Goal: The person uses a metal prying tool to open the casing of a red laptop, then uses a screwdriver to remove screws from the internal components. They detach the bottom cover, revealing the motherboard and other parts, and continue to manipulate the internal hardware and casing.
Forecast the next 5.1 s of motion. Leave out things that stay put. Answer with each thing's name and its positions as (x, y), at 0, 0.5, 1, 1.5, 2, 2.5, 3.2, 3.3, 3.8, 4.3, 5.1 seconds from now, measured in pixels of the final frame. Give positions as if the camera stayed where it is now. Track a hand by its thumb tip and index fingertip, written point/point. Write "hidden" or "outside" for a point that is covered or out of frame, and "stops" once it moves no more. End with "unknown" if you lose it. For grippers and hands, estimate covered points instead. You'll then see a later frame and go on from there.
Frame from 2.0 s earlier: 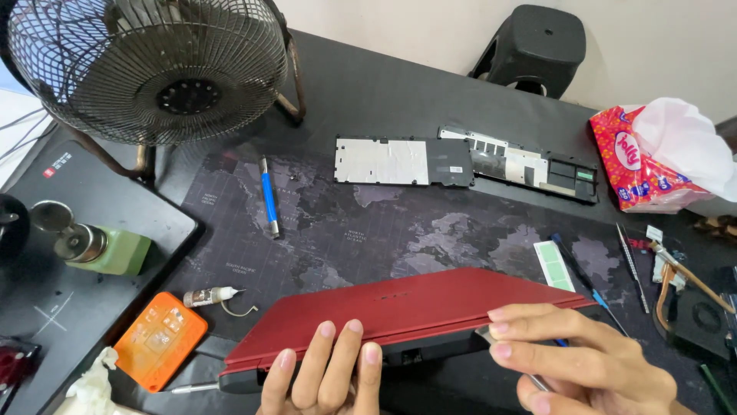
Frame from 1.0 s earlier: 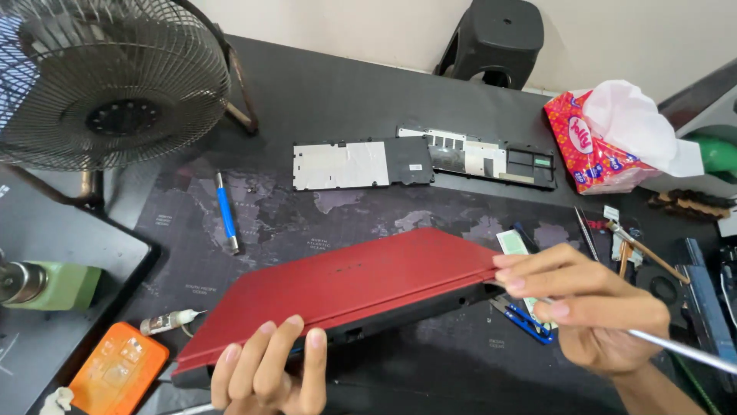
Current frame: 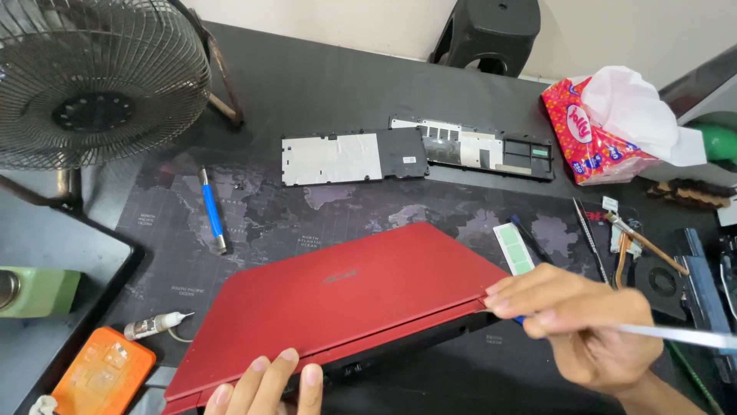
red laptop: (340, 305) (341, 304) (352, 304) (352, 303) (340, 310) (344, 320) (352, 279) (356, 267) (334, 238) (327, 214) (344, 212)
metal prying tool: (628, 329) (579, 330) (541, 367) outside (445, 412) outside (540, 363) (583, 285) (473, 260) (438, 236) (438, 236)
black laptop bottom cover: (374, 356) (361, 359) (368, 359) (361, 357) (344, 351) (293, 381) (361, 294) (357, 275) (335, 243) (334, 224) (350, 222)
left hand: (308, 365)/(307, 367) (322, 358)/(322, 364) (317, 349)/(322, 366) (317, 350)/(324, 367) (272, 355)/(208, 383) (273, 364)/(236, 406) (277, 311)/(215, 335) (275, 300)/(211, 316) (250, 270)/(170, 279) (244, 239)/(170, 242) (238, 241)/(166, 248)
right hand: (536, 315)/(546, 316) (507, 318)/(518, 309) (474, 339)/(483, 335) (426, 390)/(436, 378) (420, 357)/(413, 357) outside (513, 311)/(529, 299) (584, 265)/(592, 254) (473, 281)/(477, 256) (467, 270)/(472, 251) (456, 233)/(457, 205)

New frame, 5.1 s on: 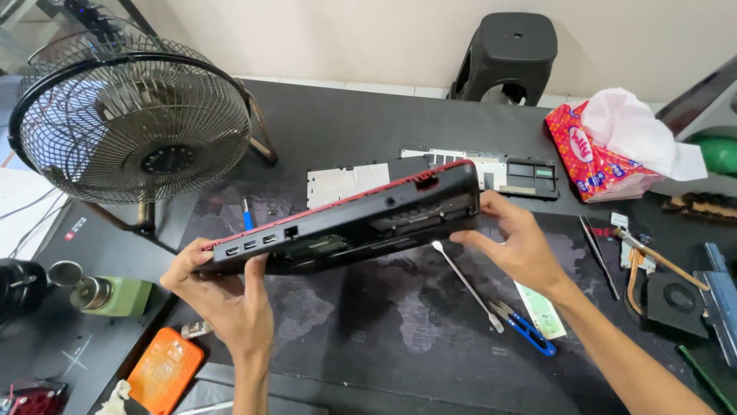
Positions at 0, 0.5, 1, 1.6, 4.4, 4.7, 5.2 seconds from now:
red laptop: (351, 225) (361, 274) (337, 311) (360, 294) (353, 302) (348, 302) (346, 301)
metal prying tool: (468, 286) (468, 286) (468, 286) (468, 286) (482, 290) (420, 208) (496, 279)
black laptop bottom cover: (357, 234) (365, 329) (347, 378) (382, 361) (381, 372) (377, 374) (352, 321)
left hand: (265, 251)/(210, 256) (291, 246)/(270, 237) (280, 396)/outside (298, 369)/(289, 385) (296, 378)/(280, 359) (289, 374)/(285, 378) (250, 326)/(213, 334)
right hand: (458, 241)/(458, 216) (451, 315)/(458, 286) (424, 335)/(423, 323) (502, 315)/(490, 280) (443, 285)/(447, 237) (408, 259)/(402, 226) (446, 279)/(442, 246)

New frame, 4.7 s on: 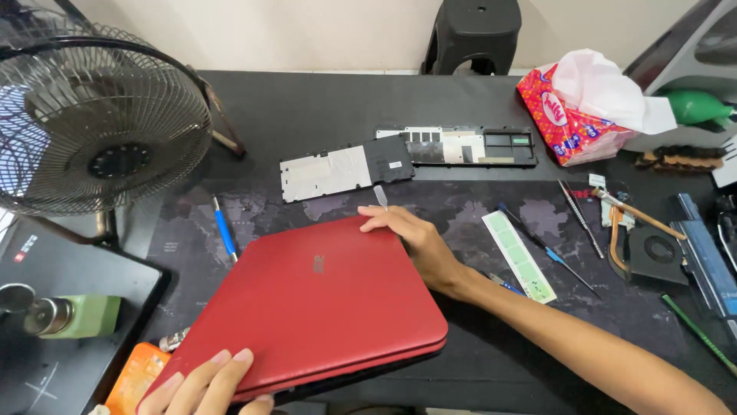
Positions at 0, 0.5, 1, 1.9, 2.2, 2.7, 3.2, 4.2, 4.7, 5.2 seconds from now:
red laptop: (317, 305) (309, 306) (322, 291) (339, 282) (337, 281) (341, 281) (346, 281) (324, 271) (325, 274) (318, 274)
metal prying tool: (383, 202) (444, 275) (435, 301) (402, 327) (378, 332) (311, 365) (303, 377) (503, 271) (546, 266) (504, 272)
black laptop bottom cover: (351, 376) (318, 327) (326, 307) (329, 302) (326, 300) (318, 316) (313, 321) (336, 280) (299, 297) (300, 297)
left hand: (260, 387)/(256, 391) (210, 343)/(168, 357) (237, 336)/(188, 355) (327, 309)/(261, 322) (327, 310)/(258, 316) (331, 316)/(256, 324) (335, 318)/(259, 322) (346, 282)/(300, 282) (433, 251)/(402, 248) (439, 255)/(397, 244)
right hand: (376, 254)/(367, 222) (411, 273)/(402, 240) (415, 284)/(409, 247) (423, 311)/(411, 284) (403, 311)/(402, 288) (333, 328)/(340, 316) (331, 338)/(329, 325) (464, 255)/(465, 252) (474, 257)/(462, 246) (460, 265)/(450, 248)

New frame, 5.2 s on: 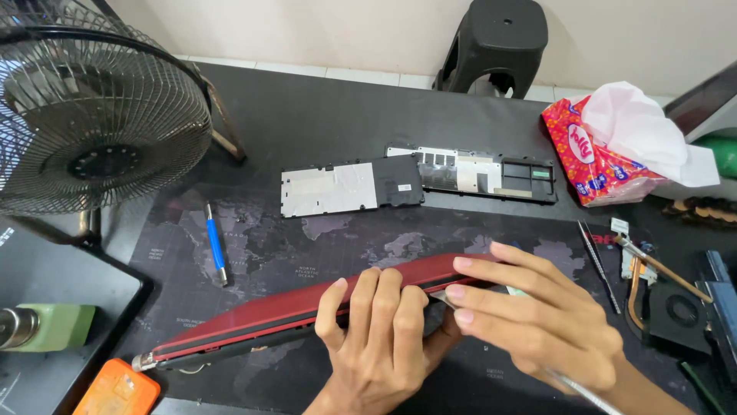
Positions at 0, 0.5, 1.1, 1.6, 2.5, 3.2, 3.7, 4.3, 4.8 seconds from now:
red laptop: (322, 309) (331, 305) (377, 310) (369, 322) (341, 347) (307, 323) (337, 299) (357, 318) (366, 337)
metal prying tool: (553, 375) (609, 328) (654, 357) (665, 341) (561, 301) (527, 227) (564, 252) (555, 329) (503, 361)
black laptop bottom cover: (299, 334) (298, 343) (298, 340) (294, 341) (363, 285) (330, 254) (348, 249) (356, 294) (365, 326)
left hand: (457, 301)/(412, 286) (453, 300)/(403, 295) (451, 297)/(404, 294) (449, 299)/(399, 294) (348, 298)/(310, 253) (232, 289)/(215, 284) (249, 254)/(237, 252) (255, 243)/(255, 232) (385, 223)/(389, 219)
right hand: (483, 323)/(474, 304) (515, 311)/(515, 293) (549, 314)/(539, 287) (545, 311)/(538, 286) (485, 278)/(486, 223) (458, 195)/(461, 168) (483, 215)/(480, 189) (490, 283)/(471, 280) unknown

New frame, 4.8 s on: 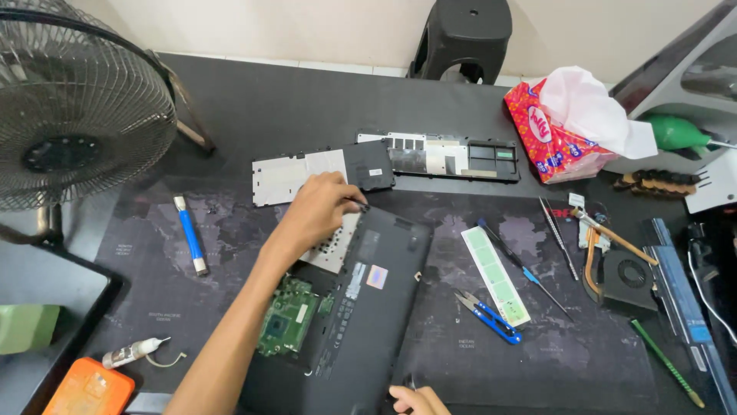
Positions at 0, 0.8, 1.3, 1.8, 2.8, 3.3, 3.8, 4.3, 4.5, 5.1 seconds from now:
red laptop: (334, 311) (337, 285) (326, 291) (263, 308) stops
metal prying tool: (470, 332) (393, 389) (478, 218) (439, 233) (453, 246) stops
black laptop bottom cover: (340, 311) (340, 294) (342, 298) (336, 304) (355, 292) (329, 323) (328, 331) (326, 331) stops
left hand: (355, 209)/(359, 205) (403, 230)/(428, 223) (381, 261)/(414, 233) (256, 300)/(234, 269) (235, 304)/(223, 280) (201, 297)/(191, 293) (202, 295)/(191, 289) (201, 298)/(192, 288) (205, 298)/(194, 285) (206, 304)/(196, 291)

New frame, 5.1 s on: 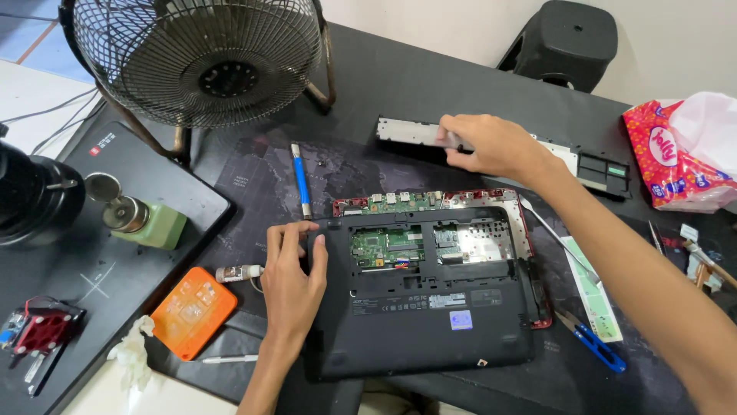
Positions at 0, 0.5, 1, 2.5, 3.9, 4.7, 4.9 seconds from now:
black laptop bottom cover: (420, 294) (418, 282) stops
black access panel with foil lining: (443, 137) (432, 219) (421, 251) (412, 247) (417, 251) (426, 253) (419, 258)
left hand: (320, 240)/(313, 227) (444, 350)/(427, 312) (454, 365)/(430, 308) (453, 360)/(432, 298) (454, 361)/(434, 300) (446, 354)/(424, 299) (379, 292)/(347, 248)
right hand: (450, 156)/(445, 137) (451, 204)/(448, 172) (419, 265)/(418, 213) (416, 261)/(421, 209) (502, 245)/(503, 217) (526, 242)/(524, 240) (524, 243)/(521, 237)

